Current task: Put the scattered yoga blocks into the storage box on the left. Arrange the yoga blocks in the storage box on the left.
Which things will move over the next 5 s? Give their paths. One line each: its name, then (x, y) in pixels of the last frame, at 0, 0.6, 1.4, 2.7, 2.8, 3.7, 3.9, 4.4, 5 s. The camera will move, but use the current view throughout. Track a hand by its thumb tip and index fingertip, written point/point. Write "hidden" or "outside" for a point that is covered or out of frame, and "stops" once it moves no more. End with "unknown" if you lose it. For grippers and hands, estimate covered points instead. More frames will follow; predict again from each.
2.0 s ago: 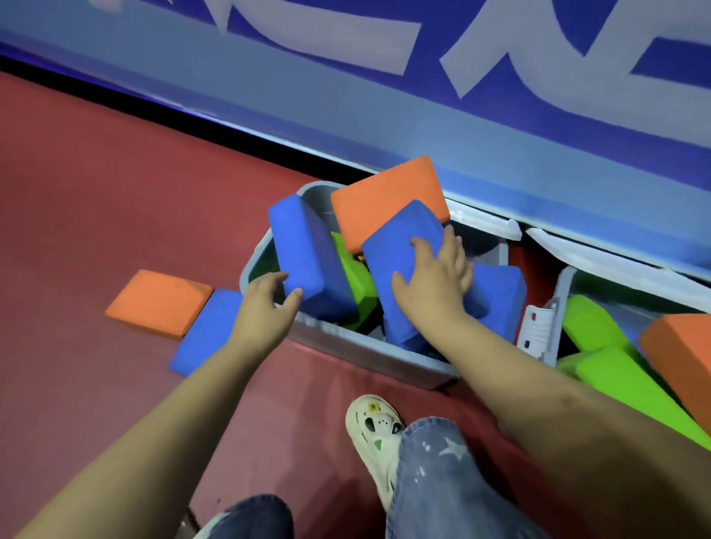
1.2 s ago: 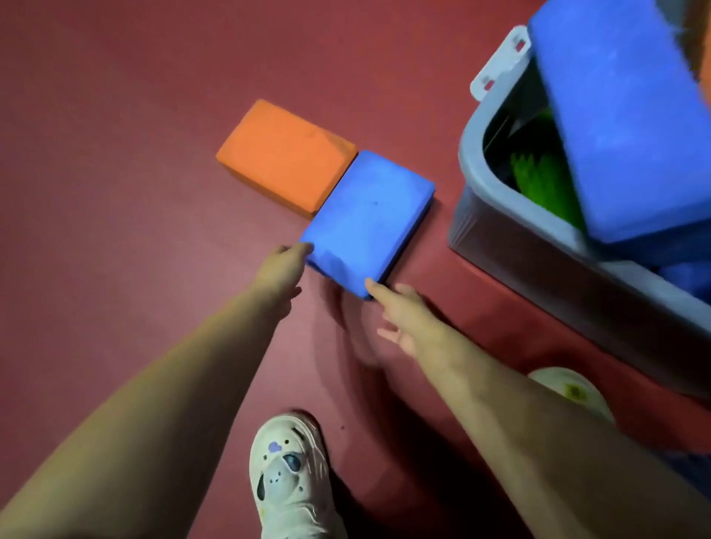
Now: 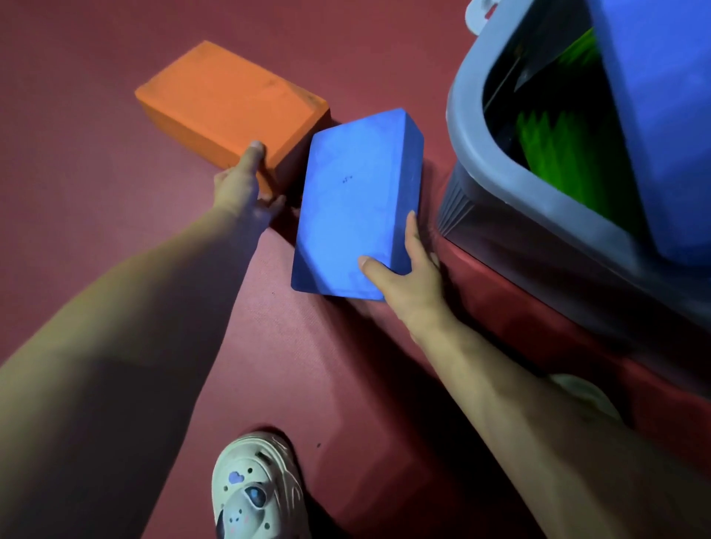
orange yoga block: (233, 114) outside hidden hidden hidden hidden hidden hidden hidden
blue yoga block: (355, 206) (287, 231) hidden hidden hidden hidden hidden hidden hidden
blue yoga block: (661, 122) (661, 122) (661, 122) (661, 122) (661, 122) (661, 122) (661, 122) (416, 485) (462, 510)
gray plastic storage box: (578, 211) (578, 211) (578, 211) (676, 293) (688, 343) outside outside outside outside
left hand: (261, 136)/(255, 159) (44, 195)/outside unknown
right hand: (364, 256)/(411, 208) (347, 271)/(397, 164) unknown

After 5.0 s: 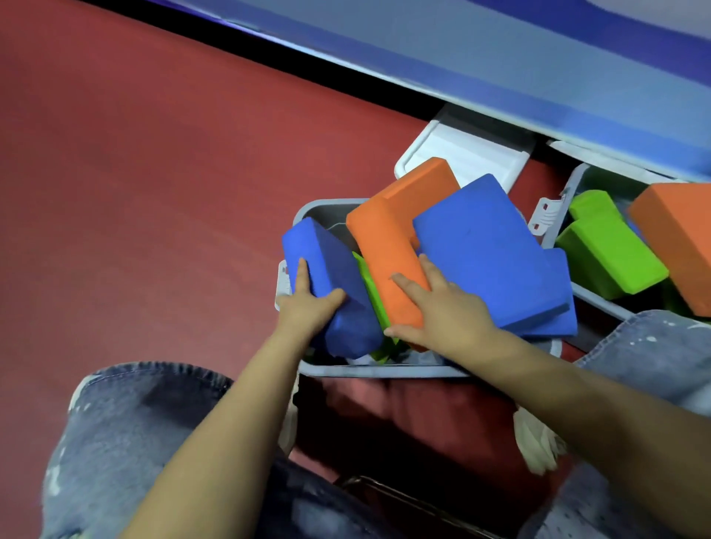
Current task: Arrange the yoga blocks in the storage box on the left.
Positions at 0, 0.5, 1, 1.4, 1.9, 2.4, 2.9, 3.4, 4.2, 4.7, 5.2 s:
orange yoga block: (389, 264) (398, 260) (392, 268) (354, 220) (292, 199) (295, 226) (302, 226) (293, 231) (292, 229) (288, 229) (298, 228)
blue yoga block: (330, 287) (329, 328) (326, 327) (299, 269) (263, 262) (276, 285) (291, 302) stops
green yoga block: (374, 306) (374, 306) (374, 306) (374, 306) (374, 306) (374, 306) (374, 306) (376, 301) (365, 298) (348, 311) (337, 320)
left hand: (341, 289)/(302, 257) (321, 262)/(313, 276) (357, 324)/(310, 259) (287, 252)/(239, 233) (257, 249)/(233, 251) (280, 288)/(261, 281) (314, 247)/(302, 226) (298, 251)/(289, 227) (306, 240)/(296, 217) (299, 239)/(290, 212) (312, 243)/(307, 216)
right hand: (386, 326)/(393, 269) (392, 313)/(388, 274) (395, 303)/(399, 239) (391, 313)/(357, 268) (302, 250)/(284, 251) (318, 318)/(298, 256) (319, 319)/(318, 267) (379, 323)/(395, 323) (362, 312)/(403, 307) (339, 282)/(386, 279) (329, 313)/(357, 301)

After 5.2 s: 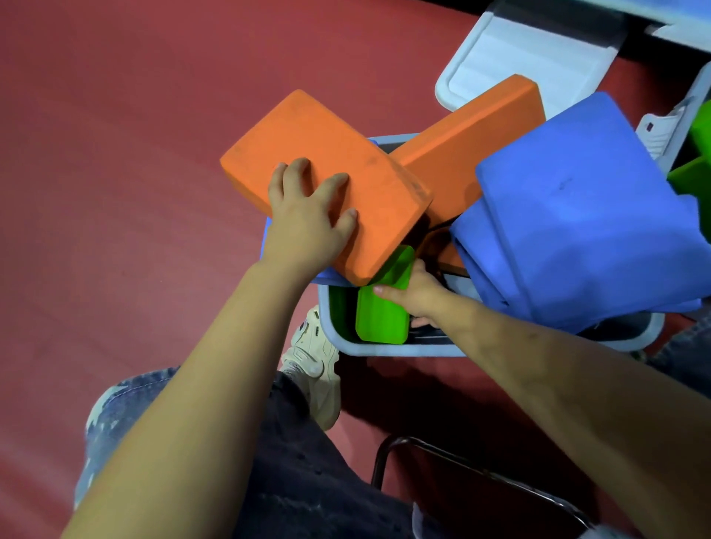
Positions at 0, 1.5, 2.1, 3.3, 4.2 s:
orange yoga block: (328, 183) (365, 188) (528, 145) (465, 280) (397, 273)
blue yoga block: (324, 275) (333, 253) (322, 291) (348, 292) (340, 295)
green yoga block: (386, 300) (426, 314) (426, 314) (426, 314) (450, 313)
left hand: (350, 207)/(341, 170) (318, 249)/(309, 254) (286, 225)/(254, 226) (374, 300)/(348, 259) (399, 255)/(356, 229)
right hand: (372, 285)/(402, 266) (406, 228)/(410, 233) (577, 156)/(635, 129) (455, 280)/(530, 229) (462, 250)/(452, 260)

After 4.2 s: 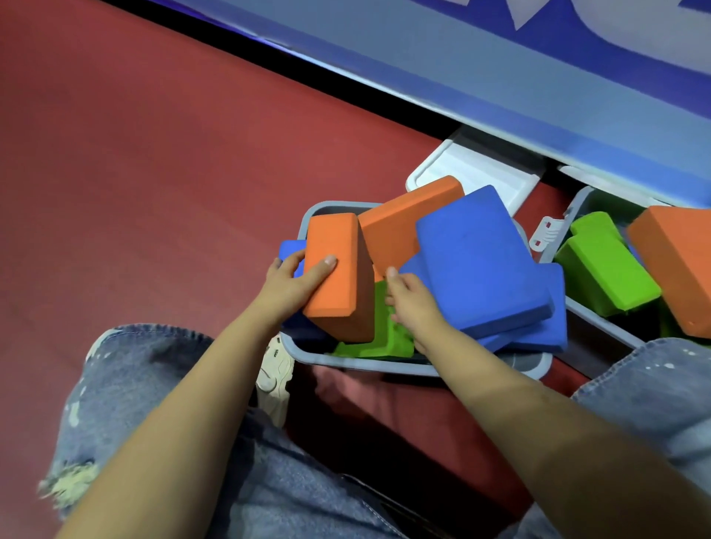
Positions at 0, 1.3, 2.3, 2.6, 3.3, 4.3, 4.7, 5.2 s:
orange yoga block: (339, 276) (331, 256) (333, 247) (351, 309) (357, 271) (346, 264) (331, 253) (311, 240)
blue yoga block: (295, 283) (290, 275) (293, 276) (300, 272) (304, 268) (299, 269) (291, 275) (284, 299)
green yoga block: (383, 328) (382, 312) (381, 299) (384, 317) (384, 317) (389, 302) (383, 307) (383, 294)
left hand: (337, 253)/(317, 247) (306, 272)/(292, 237) (308, 269)/(291, 242) (314, 277)/(297, 238) (324, 275)/(298, 232) (346, 259)/(310, 223) (327, 233)/(301, 207) (292, 206)/(292, 205)
right hand: (387, 268)/(383, 279) (369, 332)/(410, 306) (377, 292)/(397, 278) (319, 251)/(369, 213) (326, 201)/(349, 220) (369, 334)/(424, 320) (373, 335)/(418, 333) (366, 326)/(414, 305)

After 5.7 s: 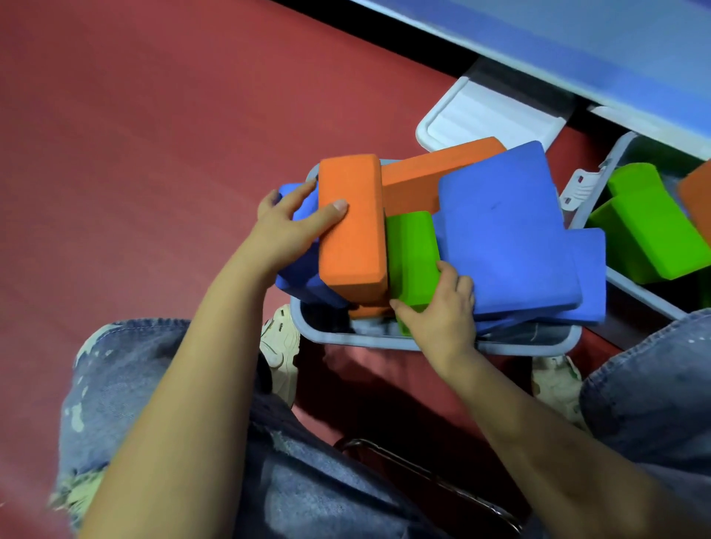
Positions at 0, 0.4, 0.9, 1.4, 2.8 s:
orange yoga block: (352, 228) (367, 291) (360, 283) (368, 280) (381, 284)
blue yoga block: (302, 244) (322, 248) (322, 235) (324, 242) (321, 243)
green yoga block: (413, 261) (415, 278) (407, 272) (412, 271) (421, 279)
left hand: (342, 199)/(320, 175) (363, 281)/(339, 246) (334, 257)/(345, 249) (392, 306)/(353, 236) (336, 230)/(338, 220)
right hand: (394, 298)/(440, 261) (391, 201)/(406, 179) (392, 298)/(400, 242) (397, 280)/(409, 233) (419, 235)/(420, 213)

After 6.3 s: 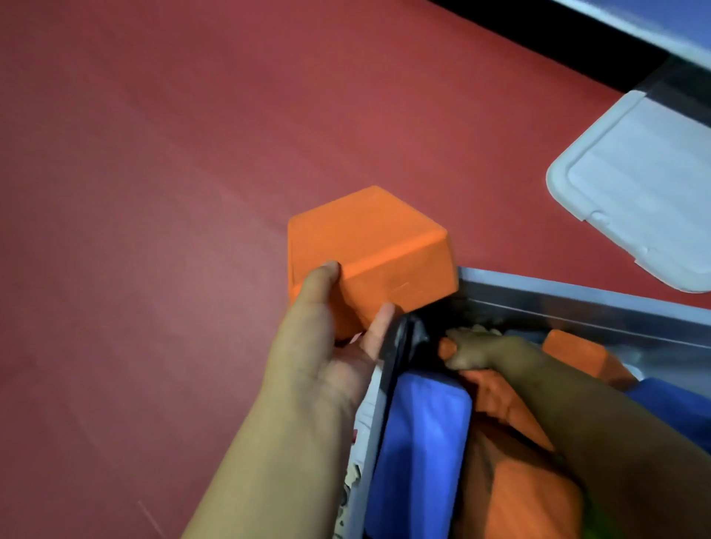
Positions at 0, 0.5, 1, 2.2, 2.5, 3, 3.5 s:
orange yoga block: (372, 256) (379, 251) (384, 253) (343, 305) outside hidden hidden
orange yoga block: hidden hidden (493, 391) outside hidden hidden hidden
left hand: (344, 256)/(344, 266) (354, 248)/(351, 262) (359, 257)/(339, 276) (290, 311)/(291, 294) outside/(423, 468) outside unknown

